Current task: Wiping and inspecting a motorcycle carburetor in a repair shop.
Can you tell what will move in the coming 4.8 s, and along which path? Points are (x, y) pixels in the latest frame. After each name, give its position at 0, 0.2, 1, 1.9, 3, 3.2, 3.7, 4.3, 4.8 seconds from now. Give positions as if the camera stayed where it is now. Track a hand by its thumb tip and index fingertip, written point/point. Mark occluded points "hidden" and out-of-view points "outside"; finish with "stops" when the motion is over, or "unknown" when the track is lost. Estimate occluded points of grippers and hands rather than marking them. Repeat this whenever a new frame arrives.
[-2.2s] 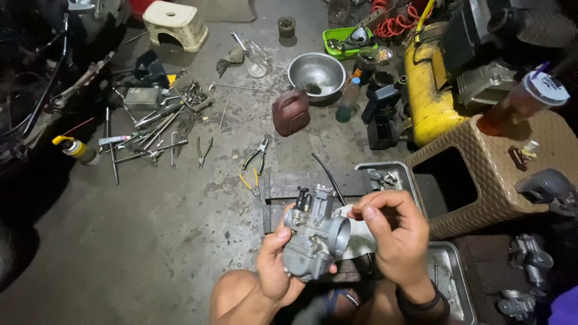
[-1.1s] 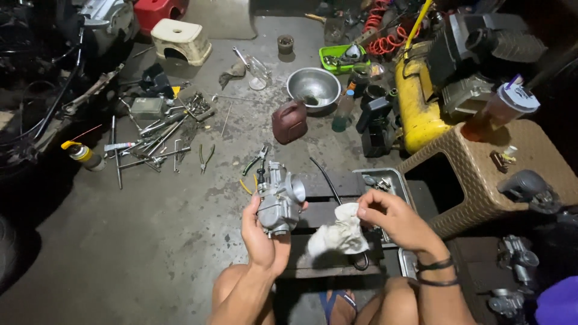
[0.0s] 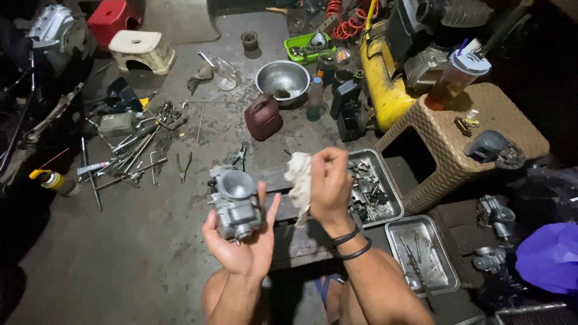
silver metal carburetor: (235, 202) (226, 205) (211, 203) (253, 194) (274, 198) (279, 202) (283, 199) (276, 205) (246, 220)
white cleaning rag: (300, 181) (263, 222) (252, 232) (274, 238) (313, 212) (318, 205) (316, 206) (351, 191) (300, 194)
left hand: (213, 212)/(234, 182) (211, 216)/(237, 181) (181, 211)/(215, 199) (237, 207)/(227, 184) (272, 209)/(255, 188) (284, 222)/(261, 195) (279, 206)/(267, 185) (260, 199)/(265, 185) (226, 216)/(234, 199)
right hand: (318, 157)/(319, 160) (267, 199)/(270, 198) (305, 198)/(305, 199) (276, 232)/(266, 220) (312, 211)/(301, 206) (308, 207)/(309, 181) (313, 209)/(309, 200) (361, 184)/(365, 202) (312, 182)/(290, 181)

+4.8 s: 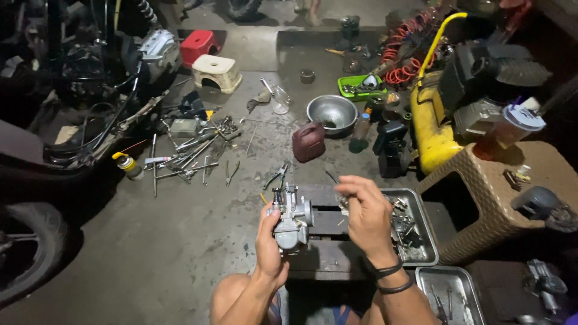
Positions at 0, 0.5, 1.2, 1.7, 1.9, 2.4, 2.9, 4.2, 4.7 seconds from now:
silver metal carburetor: (291, 219) (264, 228) (267, 224) (268, 223) (268, 223) (274, 223) (274, 221) (313, 237) (314, 248)
white cleaning rag: (345, 204) (318, 202) (320, 208) (321, 211) (317, 207) (319, 205) (292, 216) (323, 208) (334, 227)
left hand: (276, 212)/(283, 200) (250, 219)/(257, 209) (250, 216)/(259, 205) (250, 217)/(262, 207) (251, 217)/(263, 206) (258, 217)/(265, 203) (270, 218)/(263, 204) (318, 252)/(320, 248) (310, 264)/(311, 255)
right hand: (357, 195)/(338, 191) (319, 199)/(313, 212) (323, 188)/(338, 205) (329, 190)/(340, 194) (332, 192)/(336, 194) (337, 192)/(336, 170) (292, 225)/(288, 197) (328, 214)/(318, 198) (325, 242)/(313, 211)

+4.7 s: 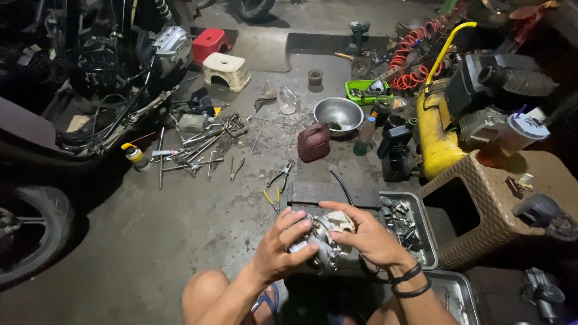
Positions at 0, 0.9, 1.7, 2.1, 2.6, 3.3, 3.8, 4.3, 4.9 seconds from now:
silver metal carburetor: (318, 240) (298, 210) (303, 209) (297, 208) (302, 214) (302, 217) (299, 203) (290, 200) (284, 190)
white cleaning rag: (339, 222) (324, 206) (340, 205) (327, 189) (347, 213) (322, 247) (327, 202) (396, 180) (293, 216)
left hand: (314, 256)/(316, 247) (317, 226)/(288, 191) (300, 209)/(279, 190) (296, 206)/(280, 190) (291, 207)/(284, 193) (276, 208)/(305, 199) (269, 200)/(304, 180) (264, 191)/(290, 180) (259, 186)/(280, 179)
right hand: (329, 235)/(319, 206) (323, 210)/(321, 195) (344, 206)/(347, 196) (332, 221)/(313, 208) (362, 204)/(358, 189) (318, 213)/(302, 214) (339, 192)/(321, 188) (424, 163)/(411, 162) (300, 229)/(291, 224)

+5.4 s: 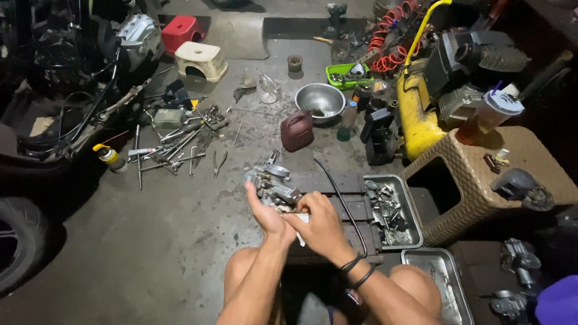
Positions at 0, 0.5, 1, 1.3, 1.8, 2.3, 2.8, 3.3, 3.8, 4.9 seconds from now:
silver metal carburetor: (273, 186) (254, 194) (271, 194) (272, 194) (279, 198) (291, 201) (281, 217) (316, 208) (337, 199) (370, 228)
white cleaning rag: (296, 222) (272, 238) (283, 241) (283, 241) (285, 247) (293, 249) (279, 276) (315, 270) (338, 254) (349, 264)
thin small pick: (328, 209) (328, 209) (326, 204) (324, 202) (322, 197) (336, 196) (372, 204) (387, 197) hidden (398, 205)
left hand: (248, 184)/(275, 177) (223, 186)/(244, 180) (242, 186)/(260, 184) (243, 191)/(258, 188) (262, 189)/(267, 186) (273, 195)/(277, 194) (267, 205)/(254, 208) (297, 191)/(321, 190) (322, 188)/(319, 185) (365, 236)/(368, 209)
right hand: (287, 216)/(300, 211) (339, 206)/(339, 206) (329, 208)/(335, 206) (329, 206)/(333, 204) (326, 199)/(327, 195) (346, 186)/(337, 184) (373, 199)/(363, 197) (384, 195)/(374, 187) (398, 204)/(391, 201) (402, 218)/(395, 216)

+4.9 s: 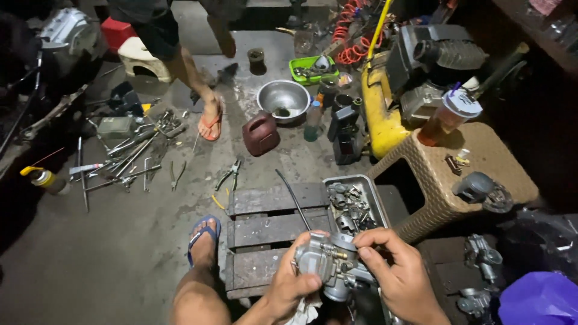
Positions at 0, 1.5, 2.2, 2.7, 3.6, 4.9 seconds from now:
silver metal carburetor: (329, 265) (275, 273) stops
thin small pick: (354, 247) (298, 259) (299, 264) stops
left hand: (321, 279)/(329, 238) (290, 298)/(273, 249) (293, 302)/(278, 255) (295, 302)/(279, 255) (298, 295)/(275, 251) (297, 294)/(274, 253)
right hand: (365, 248)/(358, 245) (310, 266)/(304, 262) (310, 269)/(306, 266) (311, 268)/(307, 267) (306, 271)/(307, 265) (307, 274)/(307, 272)

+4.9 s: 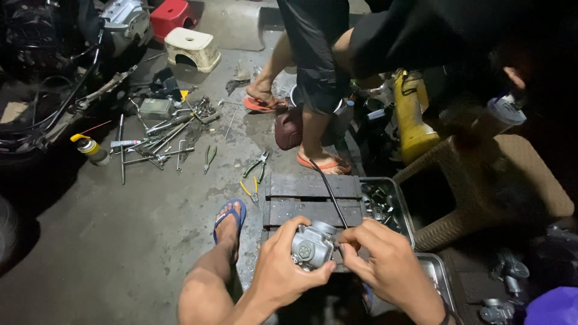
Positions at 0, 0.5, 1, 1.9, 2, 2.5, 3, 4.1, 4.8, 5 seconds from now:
left hand: (331, 265)/(310, 226) (331, 265)/(310, 226) (331, 265)/(310, 224) (331, 266)/(313, 226) (331, 265)/(312, 225) (331, 267)/(312, 226) (332, 267)/(311, 226) (325, 265)/(313, 222) (313, 249)/(311, 222) (314, 250)/(310, 224)
right hand: (343, 246)/(343, 245) (337, 245)/(340, 242) (340, 246)/(343, 246) (338, 250)/(338, 244) (340, 253)/(337, 246) (339, 254)/(339, 249) (338, 250)/(340, 246) (354, 239)/(354, 240) (342, 246)/(342, 244) (341, 246)/(344, 249)

